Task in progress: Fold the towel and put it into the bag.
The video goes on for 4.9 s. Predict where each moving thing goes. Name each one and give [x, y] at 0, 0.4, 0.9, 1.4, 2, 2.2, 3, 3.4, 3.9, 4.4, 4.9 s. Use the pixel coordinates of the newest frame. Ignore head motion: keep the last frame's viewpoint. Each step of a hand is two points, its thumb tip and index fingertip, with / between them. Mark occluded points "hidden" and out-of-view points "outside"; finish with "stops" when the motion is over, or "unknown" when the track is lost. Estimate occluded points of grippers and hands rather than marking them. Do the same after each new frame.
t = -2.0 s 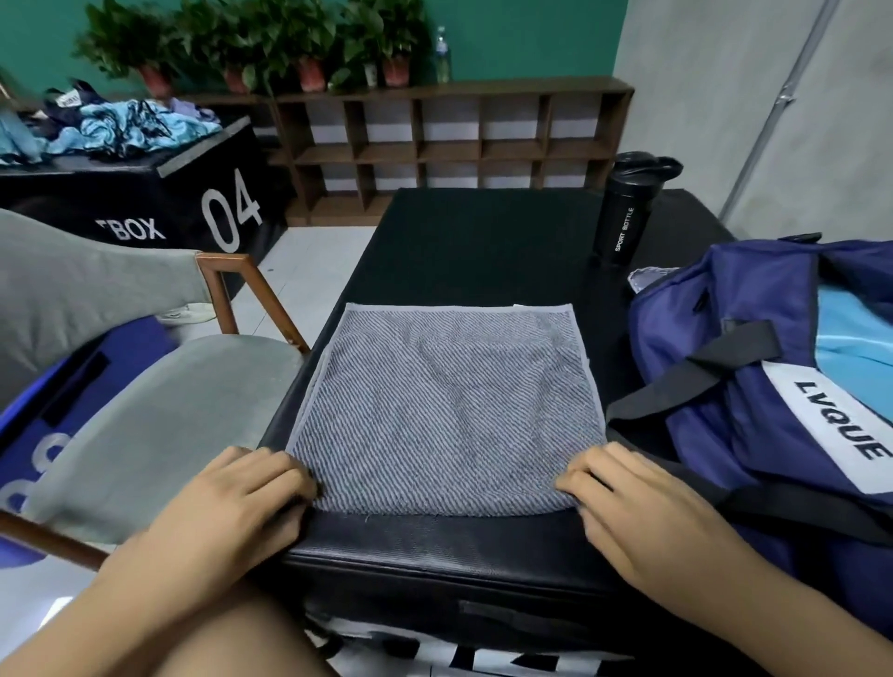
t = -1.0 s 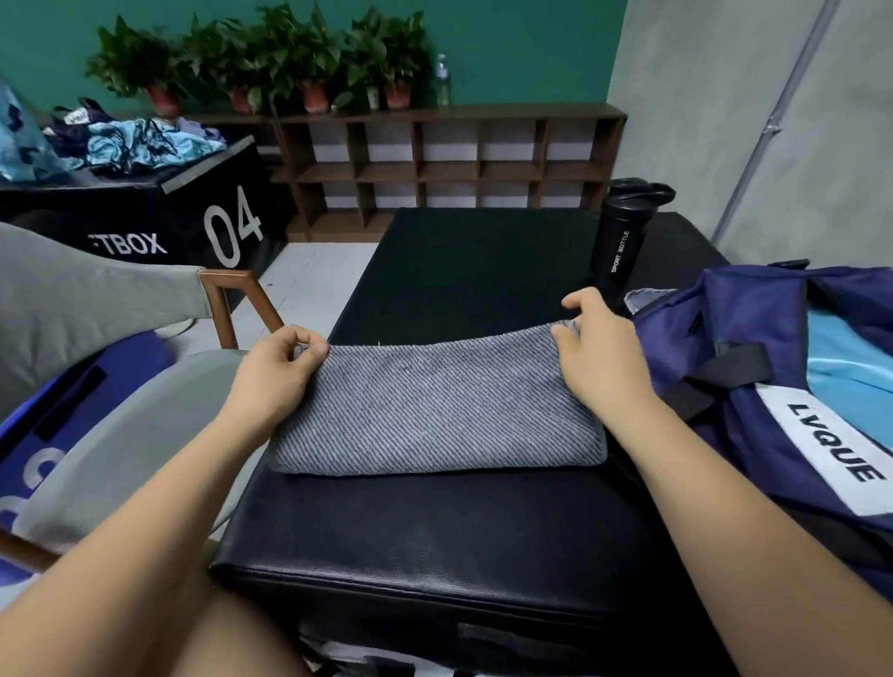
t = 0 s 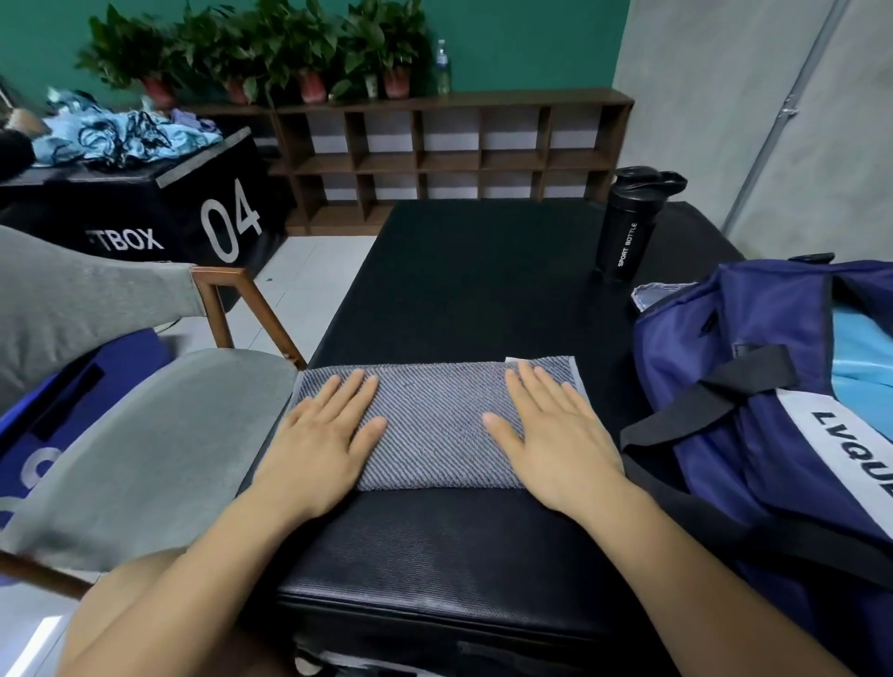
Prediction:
gray striped towel: [435, 424] [427, 423] [422, 420] [414, 413] [456, 399] [480, 408] [483, 415] [511, 353] [833, 288] outside outside
purple duffel bag: [788, 426] [788, 426] [788, 426] [788, 426] [788, 426] [788, 426] [788, 426] [788, 426] [788, 426] outside outside
left hand: [378, 419]/[373, 373] [336, 410]/[296, 405] [325, 403]/[316, 399] [374, 331]/[358, 312] [539, 378]/[539, 366] [520, 384]/[522, 367] [465, 407]/[454, 399] [489, 338]/[515, 298] [821, 279]/[832, 258] outside outside/[865, 415]
right hand: [494, 410]/[515, 361] [497, 408]/[523, 360] [510, 411]/[526, 374] [520, 423]/[541, 373] [553, 394]/[552, 368] [542, 403]/[555, 377] [529, 415]/[543, 378] [581, 346]/[562, 336] outside outside outside

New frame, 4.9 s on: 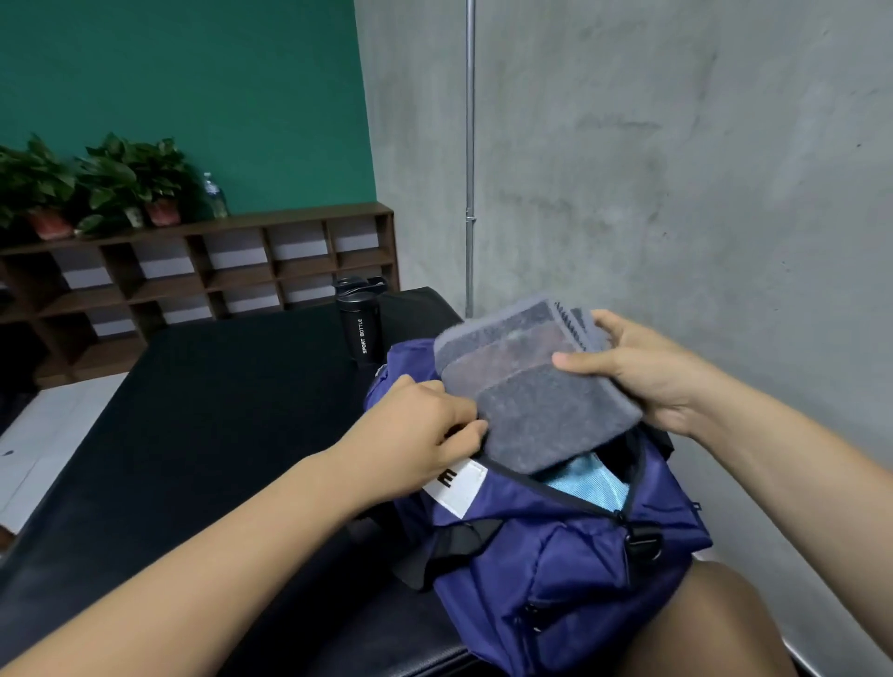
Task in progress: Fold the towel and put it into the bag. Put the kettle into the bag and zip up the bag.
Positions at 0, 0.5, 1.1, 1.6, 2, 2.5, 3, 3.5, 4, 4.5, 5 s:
gray striped towel: [537, 384] [531, 418] [358, 424] stops
purple duffel bag: [537, 510] [540, 502] [539, 498] [530, 472] [452, 473] [335, 459] [368, 482] stops
black sport bottle: [361, 322] [361, 322] [361, 322] [361, 322] [361, 322] [361, 322] [361, 322] [361, 322] [352, 322] [359, 327] [417, 296]
left hand: [482, 417]/[445, 439] [481, 392]/[458, 408] [455, 400]/[443, 365] [381, 327]/[396, 353] [297, 291]/[321, 306] [298, 286]/[287, 269] [214, 353]/[216, 361] [154, 417]/[164, 426] [141, 432]/[149, 437] [126, 420]/[137, 426] [279, 335]/[272, 330]
right hand: [557, 367]/[556, 335] [556, 386]/[539, 344] [615, 361]/[631, 361] [518, 282]/[529, 294] [401, 275]/[416, 278] [299, 313]/[299, 327] [357, 301]/[357, 309] [346, 307]/[362, 293] [336, 320]/[349, 273] [341, 325]/[359, 292] [406, 295]/[425, 264]

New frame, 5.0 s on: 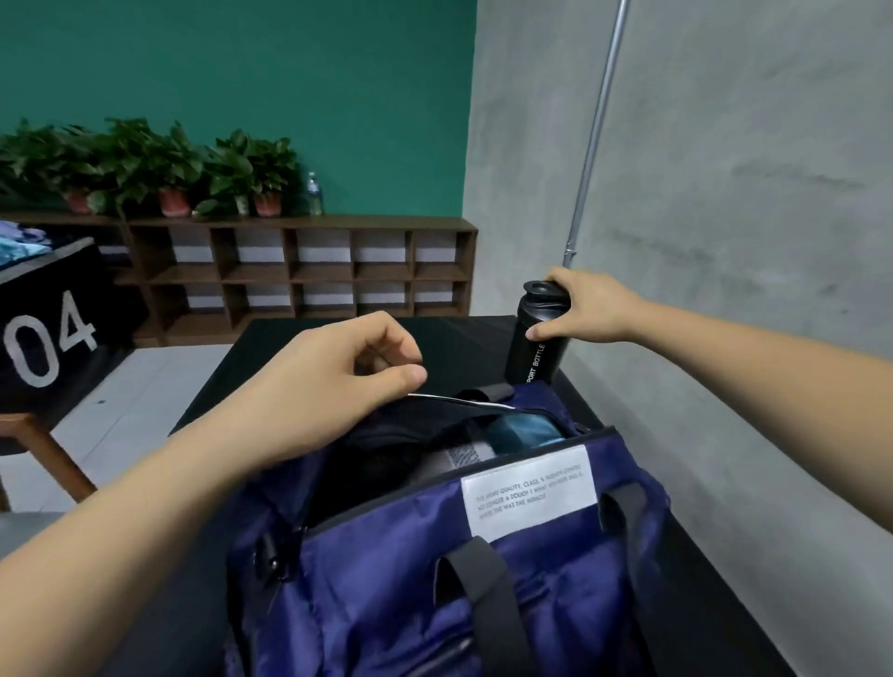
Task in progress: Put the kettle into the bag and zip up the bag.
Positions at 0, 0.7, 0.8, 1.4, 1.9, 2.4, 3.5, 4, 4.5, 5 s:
purple duffel bag: [446, 544] [446, 544] [446, 544] [468, 529] [458, 507] [484, 481] [461, 514] [370, 562] [385, 567] [395, 551]
black sport bottle: [537, 338] [669, 435] [668, 453] [667, 459] [668, 461] [664, 452] [650, 490] [641, 523] [649, 492] [599, 493]
left hand: [423, 375]/[415, 367] [630, 436]/[613, 421] [644, 423]/[625, 416] [603, 437]/[613, 447] [586, 436]/[598, 439] [599, 374]/[613, 369] [629, 406]/[578, 396] [553, 468]/[515, 444] [553, 459]/[539, 444] [576, 411]/[565, 412]
right hand: [527, 335]/[549, 303] [663, 431]/[671, 388] [660, 455]/[665, 406] [668, 451]/[694, 384] [665, 454]/[664, 415] [662, 454]/[660, 405] [655, 527]/[633, 453] [662, 578]/[632, 492] [653, 516]/[634, 420] [599, 544]/[593, 471]

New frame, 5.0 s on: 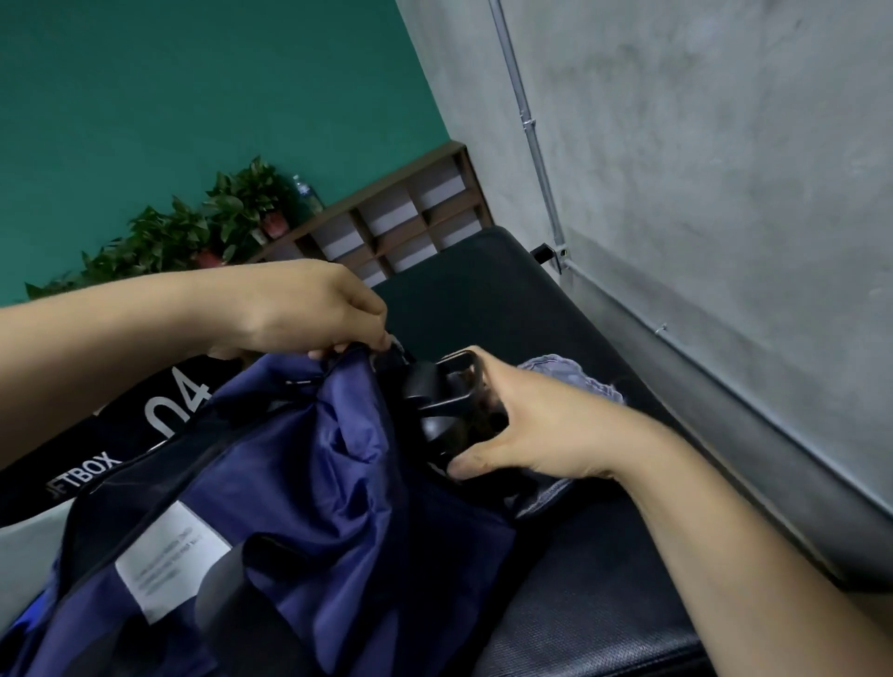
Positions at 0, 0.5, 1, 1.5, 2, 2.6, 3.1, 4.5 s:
purple duffel bag: [272, 530] [271, 540] [274, 535] [281, 548] [271, 578] [271, 578] [271, 578] [244, 624]
black sport bottle: [449, 416] [436, 407] [388, 422] [340, 437] [291, 452] [291, 452] hidden hidden
left hand: [392, 342]/[351, 354] [419, 351]/[373, 353] [445, 344]/[412, 356] [462, 352]/[416, 379] [308, 347]/[292, 379] [45, 515]/[48, 536] outside outside
right hand: [459, 469]/[448, 393] [453, 432]/[425, 403] [420, 438]/[410, 428] [434, 428]/[448, 440] [481, 358]/[471, 360] [271, 411]/[250, 421] [46, 568]/[37, 577] outside

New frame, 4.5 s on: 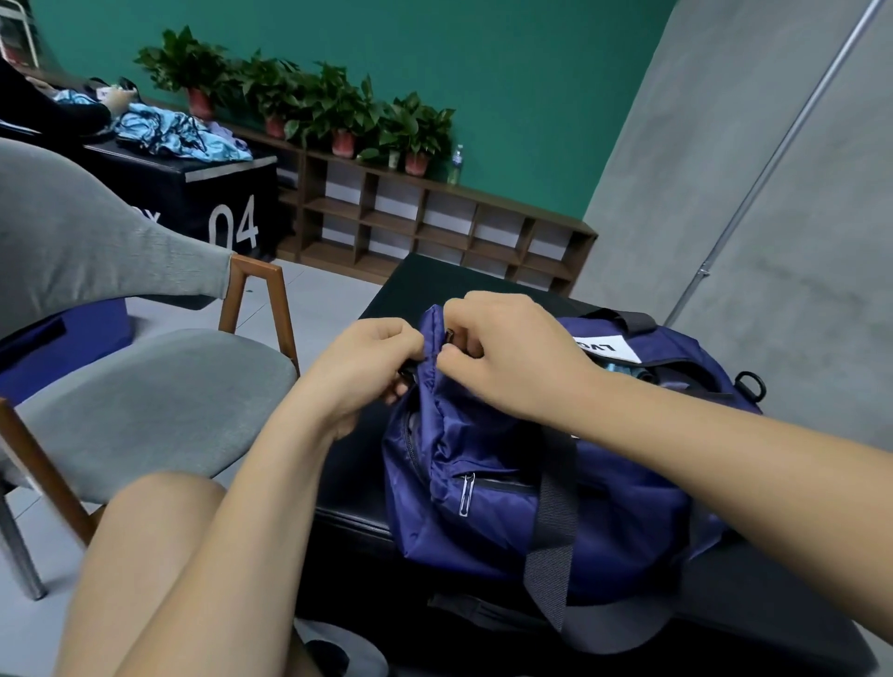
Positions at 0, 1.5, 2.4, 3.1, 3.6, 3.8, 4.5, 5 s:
purple duffel bag: [558, 454] [562, 444] [569, 447] [571, 444] [582, 444] [583, 444] [584, 453] [571, 449]
left hand: [418, 352]/[418, 357] [405, 368]/[401, 373] [405, 368]/[406, 375] [401, 370]/[401, 378] [405, 372]/[404, 380] [406, 370]/[405, 379] [404, 373]/[403, 378] [417, 380]/[404, 365]
right hand: [447, 348]/[470, 355] [656, 393]/[679, 394] [630, 442]/[637, 442] [597, 291]/[582, 283] [457, 508]/[507, 503] [438, 518]/[492, 506] [655, 493]/[683, 511] [677, 498]/[715, 523]

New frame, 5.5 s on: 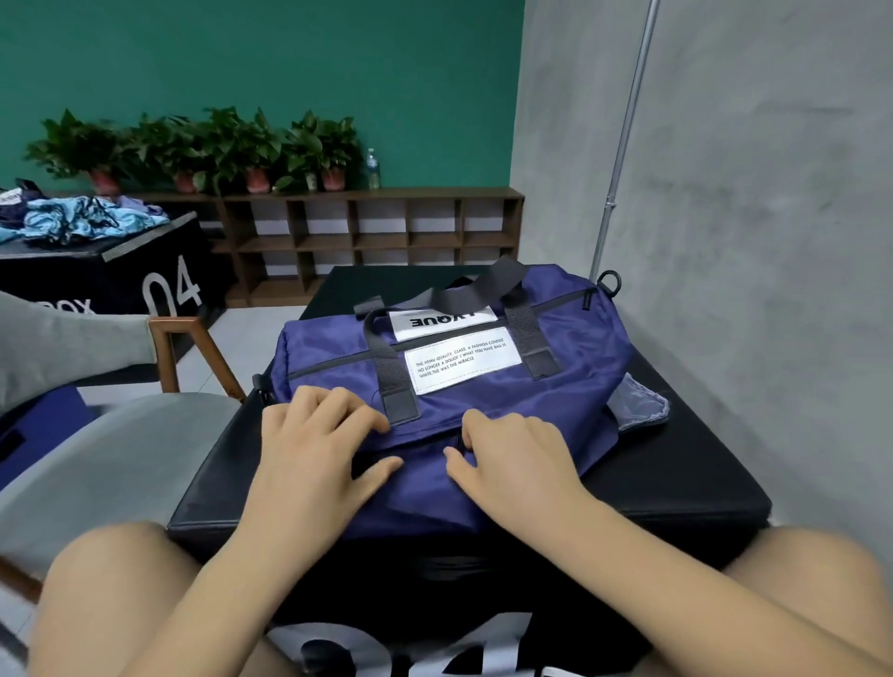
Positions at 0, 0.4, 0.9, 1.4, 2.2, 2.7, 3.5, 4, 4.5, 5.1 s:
purple duffel bag: [446, 391] [448, 391] [450, 393] [445, 389] [432, 385] [441, 384] [433, 375] [424, 378] [427, 377] [419, 397]
left hand: [394, 461]/[380, 436] [380, 437]/[374, 442] [449, 526]/[448, 511] [408, 490]/[425, 461] [459, 507]/[456, 483] [632, 560]/[659, 547] [548, 406]/[555, 392] [557, 448]/[538, 420] [561, 405]/[552, 395] [455, 417]/[431, 396]
right hand: [448, 440]/[478, 439] [499, 440]/[520, 436] [607, 295]/[626, 292] [605, 313]/[621, 320] [502, 336]/[546, 370] [574, 315]/[586, 356] [625, 390]/[611, 384] [567, 388]/[555, 385] [615, 373]/[619, 381] [528, 398]/[545, 415]

